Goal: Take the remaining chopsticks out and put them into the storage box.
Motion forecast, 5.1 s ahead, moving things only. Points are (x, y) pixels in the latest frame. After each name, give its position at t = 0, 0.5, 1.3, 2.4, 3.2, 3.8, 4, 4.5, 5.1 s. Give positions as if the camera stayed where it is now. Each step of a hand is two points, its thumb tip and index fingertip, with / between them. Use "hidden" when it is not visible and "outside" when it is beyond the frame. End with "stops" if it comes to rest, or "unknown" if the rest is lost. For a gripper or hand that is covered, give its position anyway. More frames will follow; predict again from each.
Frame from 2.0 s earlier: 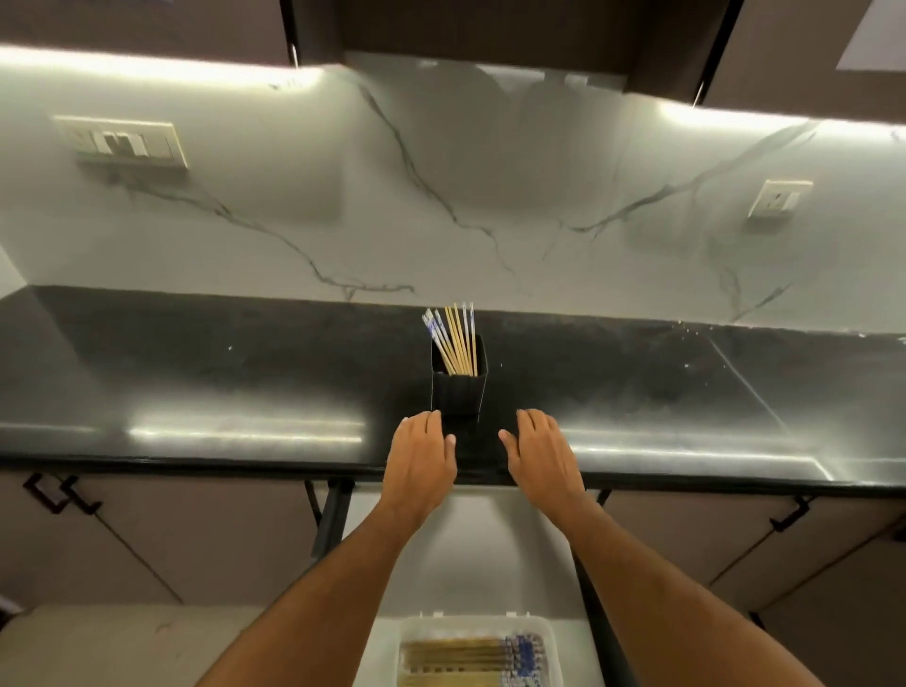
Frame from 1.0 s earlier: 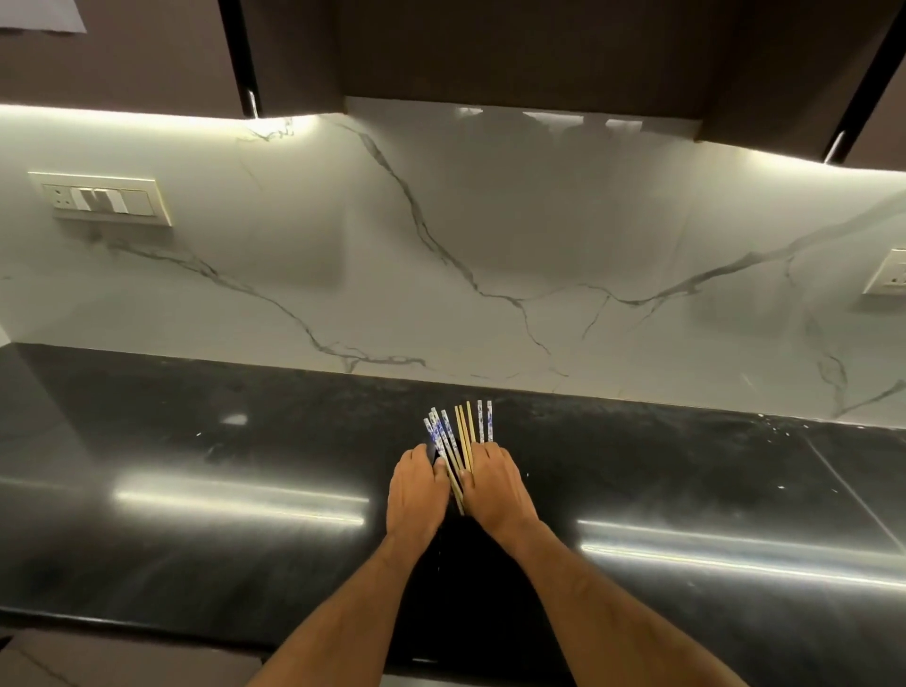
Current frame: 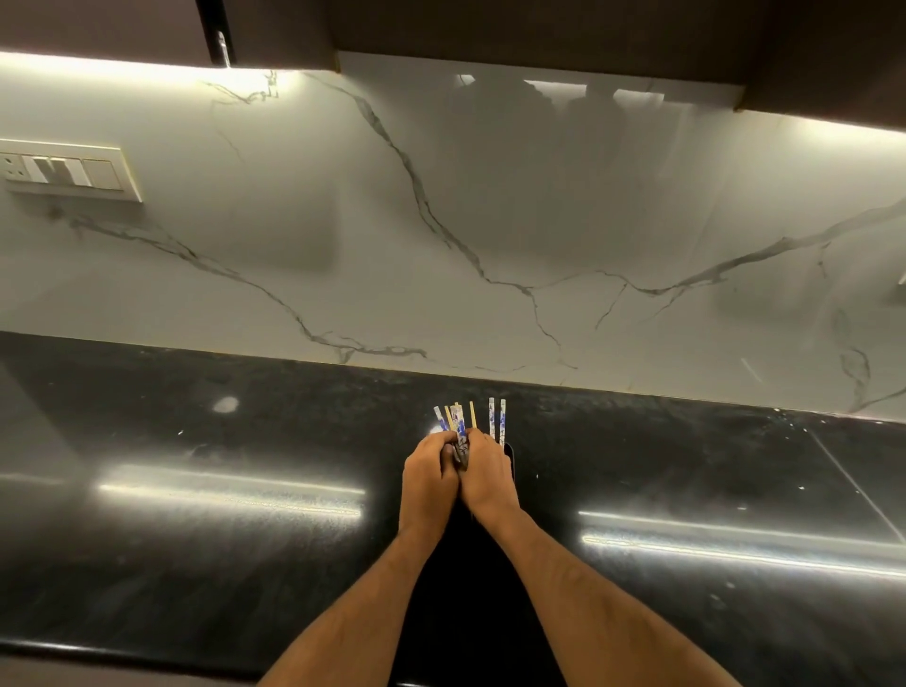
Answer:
large bunch of wooden chopsticks with blue-white ends: (460, 448) (470, 450) (512, 403) (519, 567) (494, 533) (492, 517) (481, 538) (501, 539) (493, 577)
left hand: (442, 449)/(456, 438) (449, 452)/(460, 438) (505, 410)/(520, 414) (514, 561)/(526, 573) (491, 537)/(499, 549) (464, 513)/(479, 520) (494, 518)/(512, 534) (517, 497)/(532, 530) (507, 558)/(515, 575)
right hand: (455, 447)/(457, 439) (468, 454)/(470, 452) (507, 376)/(512, 370) (590, 432)/(586, 435) (484, 435)/(477, 457) (434, 545)/(437, 544) (414, 653)/(438, 616) (461, 635)/(460, 607) (649, 397)/(588, 392)

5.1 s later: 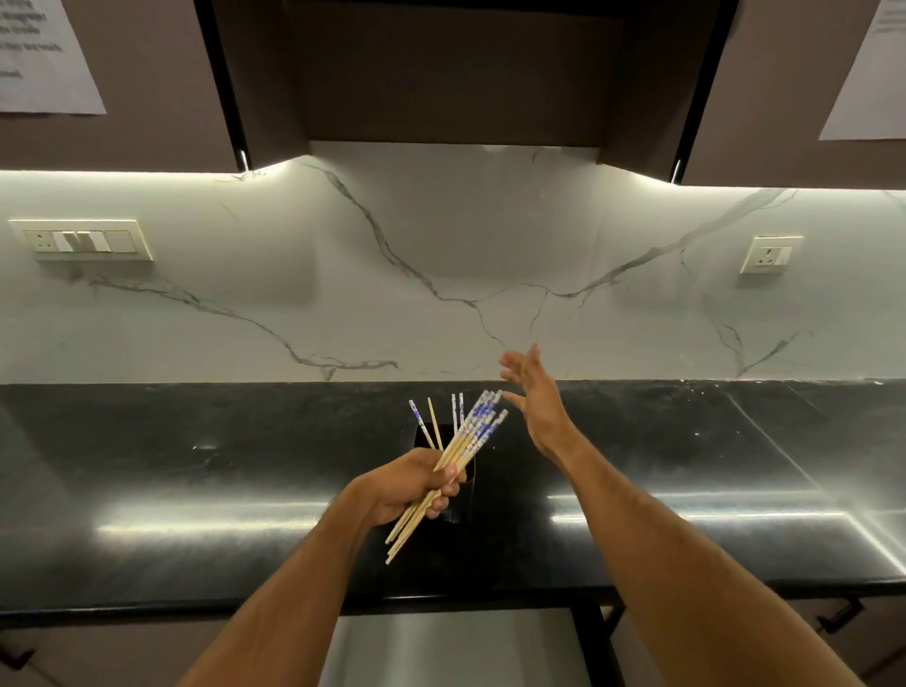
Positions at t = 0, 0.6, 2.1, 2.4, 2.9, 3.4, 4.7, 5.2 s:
large bunch of wooden chopsticks with blue-white ends: (444, 472) (447, 499) (462, 527) (462, 561) outside outside hidden hidden
left hand: (456, 469)/(463, 480) (463, 498)/(471, 507) (434, 536)/(440, 533) (432, 590)/(442, 564) outside outside outside outside
right hand: (526, 349)/(501, 359) (499, 383)/(463, 417) (493, 537)/(482, 530) (490, 577)/(478, 564) outside outside outside outside

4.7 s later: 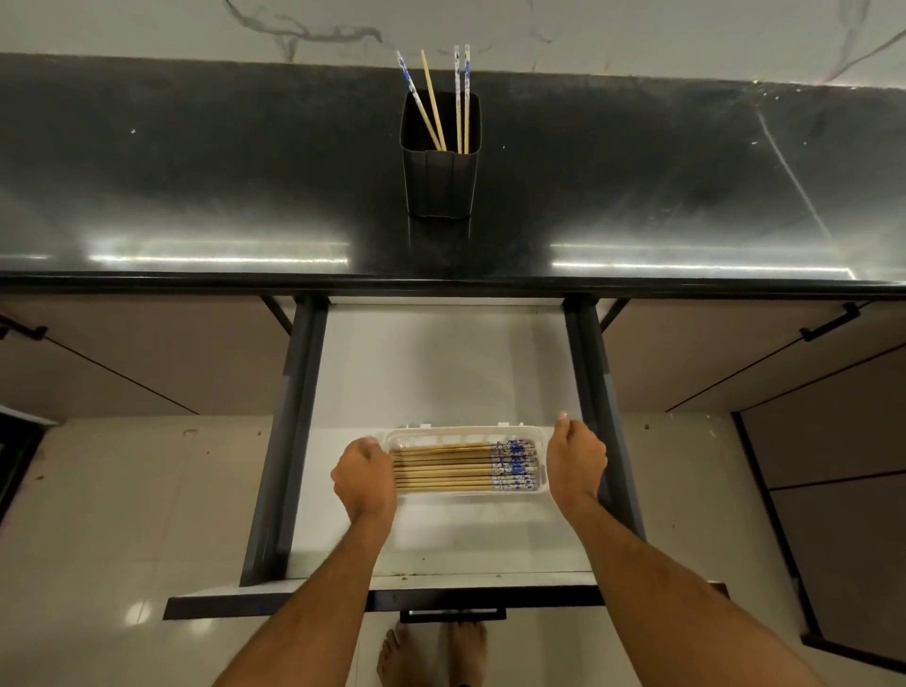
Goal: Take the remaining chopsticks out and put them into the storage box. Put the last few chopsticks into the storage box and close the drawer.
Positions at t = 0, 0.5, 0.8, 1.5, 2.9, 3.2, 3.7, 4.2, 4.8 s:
small bunch of wooden chopsticks with blue-white ends: (446, 110) (446, 110) (446, 110) (446, 110) (449, 120) (447, 118) (458, 102) (470, 35) outside
white plastic storage box: (466, 462) (464, 463) (461, 464) (457, 482) hidden hidden hidden hidden hidden
left hand: (366, 438)/(381, 449) (377, 444)/(391, 461) (379, 437)/(386, 444) (413, 242)/(388, 195) (414, 70)/(419, 85) (428, 70)/(437, 77) (448, 43)/(460, 37) outside outside
right hand: (564, 415)/(551, 437) (552, 429)/(537, 452) (533, 420)/(533, 444) (500, 249)/(530, 206) (448, 83)/(451, 75) (435, 78)/(438, 77) (453, 58)/(459, 42) outside outside

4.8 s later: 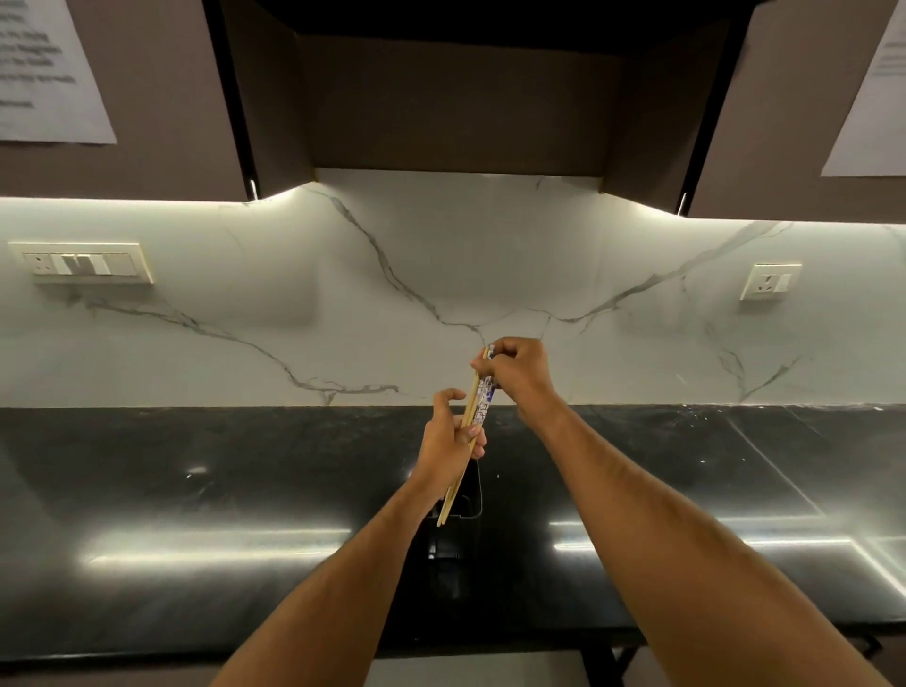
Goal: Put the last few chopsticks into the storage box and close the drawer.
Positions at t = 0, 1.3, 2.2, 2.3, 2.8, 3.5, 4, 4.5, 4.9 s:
small bunch of wooden chopsticks with blue-white ends: (466, 435) (433, 466) (428, 440) (429, 440) (447, 418) (463, 457) (464, 470) (472, 478) (480, 500)
left hand: (470, 425)/(465, 397) (427, 441)/(437, 433) (412, 417)/(426, 415) (416, 413)/(425, 407) (448, 413)/(455, 404) (456, 466)/(471, 465) (465, 475)/(478, 472) (466, 496)/(473, 497) (458, 512)/(461, 517)
right hand: (476, 365)/(479, 365) (529, 324)/(528, 324) (465, 480)/(461, 477) (467, 460)/(462, 474) (512, 451)/(450, 457) (497, 417)/(503, 378) (502, 421)/(504, 393) (517, 430)/(523, 412) (500, 506)/(495, 493)

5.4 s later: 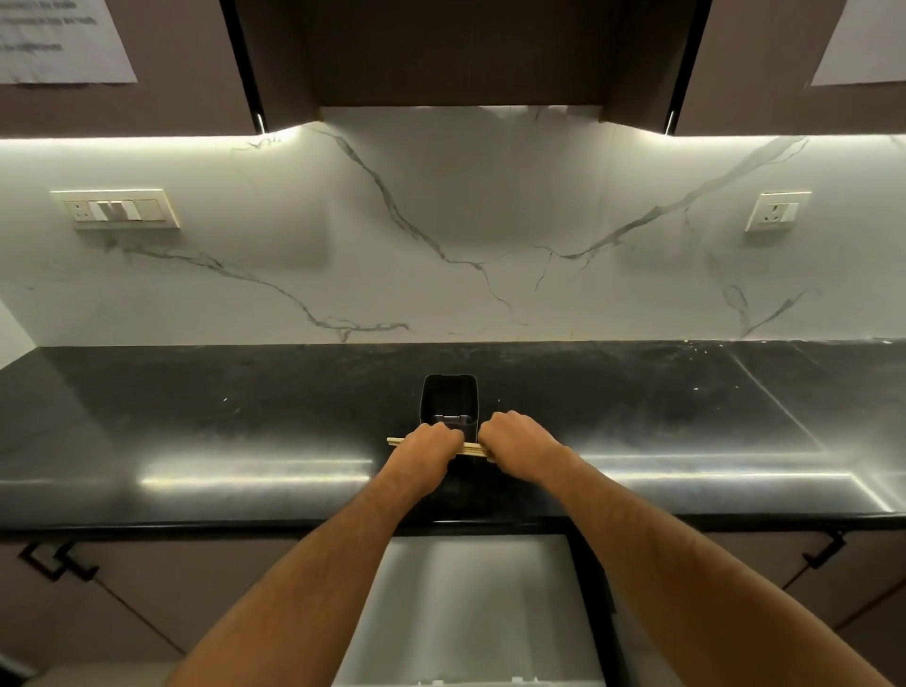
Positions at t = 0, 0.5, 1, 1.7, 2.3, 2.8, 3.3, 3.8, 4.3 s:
small bunch of wooden chopsticks with blue-white ends: (470, 449) (467, 586) outside outside hidden hidden hidden hidden hidden
left hand: (445, 455)/(455, 451) (434, 595)/(443, 583) outside outside outside/(431, 671) outside outside outside outside
right hand: (494, 450)/(490, 443) (492, 594)/(493, 588) outside outside (529, 680)/outside (568, 675)/outside (559, 675)/outside outside outside

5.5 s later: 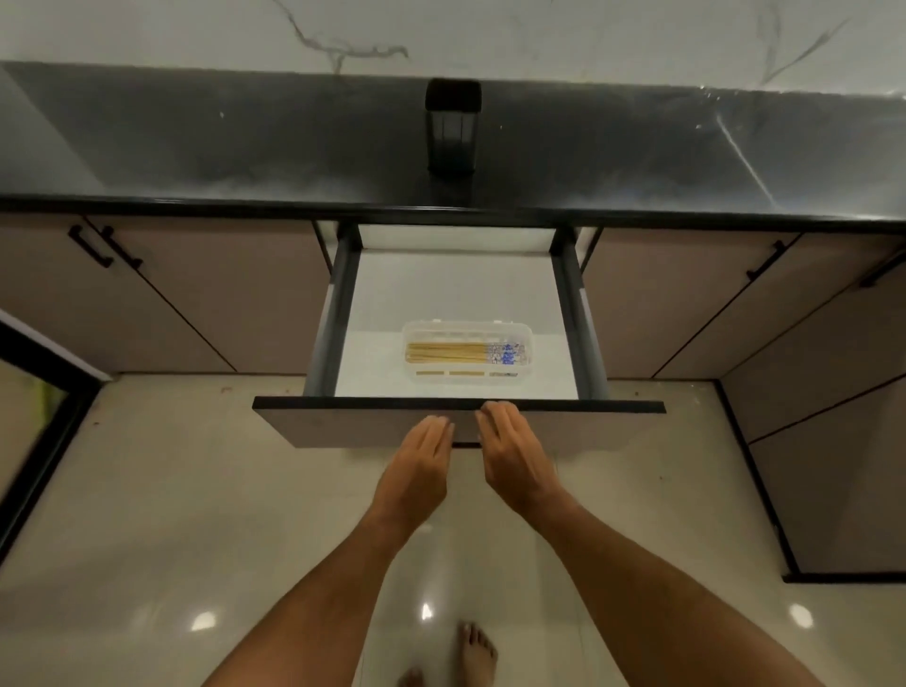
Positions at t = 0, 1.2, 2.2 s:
kitchen drawer with white interior: (457, 333) (457, 270) (456, 252)
left hand: (434, 462)/(445, 429) (450, 360)/(457, 334) (450, 260)/(456, 256)
right hand: (485, 436)/(479, 419) (472, 354)/(465, 348) (468, 264)/(464, 258)

